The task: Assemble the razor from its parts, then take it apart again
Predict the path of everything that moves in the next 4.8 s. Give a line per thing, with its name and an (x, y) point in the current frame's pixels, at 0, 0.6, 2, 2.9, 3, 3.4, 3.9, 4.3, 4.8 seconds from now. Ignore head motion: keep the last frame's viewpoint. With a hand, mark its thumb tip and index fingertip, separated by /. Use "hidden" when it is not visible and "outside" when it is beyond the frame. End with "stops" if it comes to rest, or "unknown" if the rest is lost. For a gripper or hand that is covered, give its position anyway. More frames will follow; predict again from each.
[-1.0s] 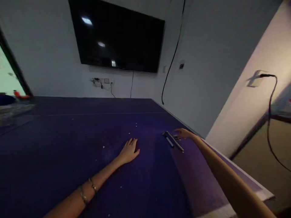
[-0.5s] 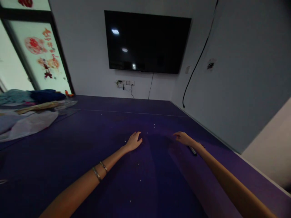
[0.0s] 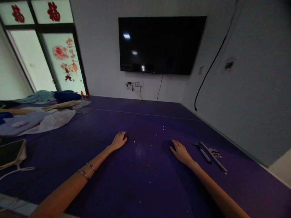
black and silver razor handle: (205, 154) (205, 154) hidden (202, 150) (202, 150) (179, 143) (164, 139) (153, 141) (145, 142)
black razor head: (196, 144) (196, 144) hidden (196, 143) (196, 143) (173, 134) (159, 134) (151, 133) (146, 134)
left hand: (126, 137)/(126, 133) (127, 138)/(128, 135) (126, 139)/(127, 135) (131, 135)/(132, 133) (135, 135)/(137, 134) (170, 143)/(166, 148) (167, 140)/(165, 147) (154, 138)/(152, 142) (148, 139)/(145, 140)
right hand: (171, 147)/(172, 140) (172, 147)/(171, 143) (190, 143)/(186, 139) (207, 158)/(205, 157) (206, 157)/(204, 156) (184, 148)/(181, 149) (169, 149)/(167, 146) (185, 149)/(185, 151) (213, 159)/(220, 163)

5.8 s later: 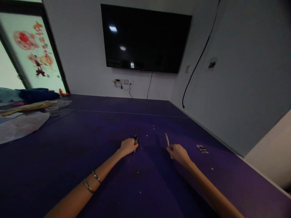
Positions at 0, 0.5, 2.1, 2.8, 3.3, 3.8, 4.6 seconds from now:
white toothbrush: (169, 146) (145, 146) stops
clear pack of razor cartridges: (202, 149) (202, 149) (202, 149) (203, 147) (183, 142) (153, 142) (150, 143)
left hand: (137, 144)/(134, 147) (138, 144)/(135, 146) (131, 139)/(129, 143) (130, 140)/(128, 144) stops
right hand: (168, 147)/(171, 153) (144, 148)/(147, 150) (210, 152)/(204, 144) (208, 153)/(199, 146) (187, 146)/(183, 141) (157, 146)/(154, 143) (153, 147)/(150, 140)

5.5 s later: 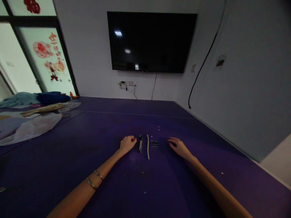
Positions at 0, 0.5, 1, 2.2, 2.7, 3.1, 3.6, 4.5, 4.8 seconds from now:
black and silver razor handle: (140, 145) (140, 145) (140, 145) (140, 145) (141, 144) (140, 143) (132, 134) stops
black razor head: (140, 136) (140, 136) (140, 136) (140, 136) (141, 136) (142, 134) (136, 127) (134, 132) (135, 130)
left hand: (135, 139)/(134, 142) (126, 138)/(126, 133) (125, 139)/(125, 135) (128, 137)/(128, 136) (144, 141)/(139, 139) (143, 138)/(141, 139) (134, 128)/(135, 132) (133, 130)/(132, 135) (134, 128)/(132, 134)

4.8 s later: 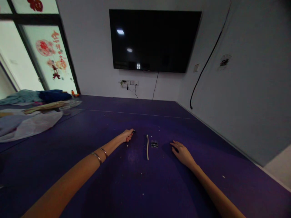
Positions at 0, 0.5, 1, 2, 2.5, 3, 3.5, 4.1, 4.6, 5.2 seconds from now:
black and silver razor handle: (130, 135) (134, 133) (137, 138) (138, 139) (138, 139) (139, 138) (134, 133) (130, 128) (133, 132) (135, 133)
white toothbrush: (148, 147) (148, 147) (148, 147) (148, 147) (148, 147) (148, 147) (148, 147) (148, 147) (147, 147) (150, 141)
black razor head: (135, 130) (137, 126) (141, 131) (141, 132) (142, 133) (142, 133) (146, 130) (137, 133) (137, 133) hidden
left hand: (134, 128)/(132, 134) (136, 127)/(136, 135) (140, 133)/(138, 142) (140, 136)/(138, 143) (140, 136)/(139, 143) (140, 136)/(139, 143) (135, 129)/(135, 137) (131, 124)/(132, 132) (134, 127)/(135, 135) (136, 130)/(139, 134)
right hand: (173, 148)/(170, 144) (172, 144)/(169, 140) (144, 130)/(142, 129) (144, 132)/(143, 131) (144, 132)/(144, 131) (144, 132)/(145, 131) (147, 130)/(147, 130) (138, 133)/(137, 130) (146, 140)/(146, 134) (152, 144)/(149, 135)

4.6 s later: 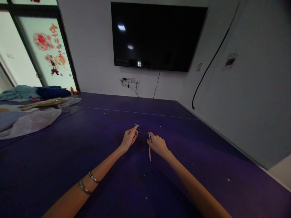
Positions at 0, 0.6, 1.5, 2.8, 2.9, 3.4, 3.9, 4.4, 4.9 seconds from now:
black and silver razor handle: (135, 131) (137, 133) (144, 138) (144, 140) stops
white toothbrush: (150, 148) (152, 142) (169, 135) (166, 136) (168, 135) (166, 137) (169, 134) (166, 136) (169, 135)
left hand: (137, 127)/(138, 135) (139, 130)/(141, 134) (149, 140)/(146, 139) (152, 143)/(148, 142) stops
right hand: (148, 140)/(148, 133) (154, 145)/(151, 135) (174, 138)/(170, 136) (172, 139)/(169, 137) (172, 139)/(169, 137) (172, 140)/(169, 138) (173, 138)/(170, 136) stops

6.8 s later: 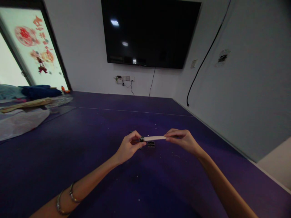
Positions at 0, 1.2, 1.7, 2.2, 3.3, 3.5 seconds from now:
white toothbrush: (161, 137) (159, 138) (150, 154) (153, 150) (151, 152) (148, 158)
left hand: (146, 144)/(141, 142) (136, 132)/(141, 136) (139, 135)/(142, 140) (141, 136)/(144, 141) (142, 139)/(144, 142) (143, 140)/(144, 142)
right hand: (167, 140)/(165, 137) (159, 141)/(153, 144) (152, 159)/(148, 168) (152, 159)/(149, 169) (150, 161)/(147, 170) (149, 163)/(145, 174)

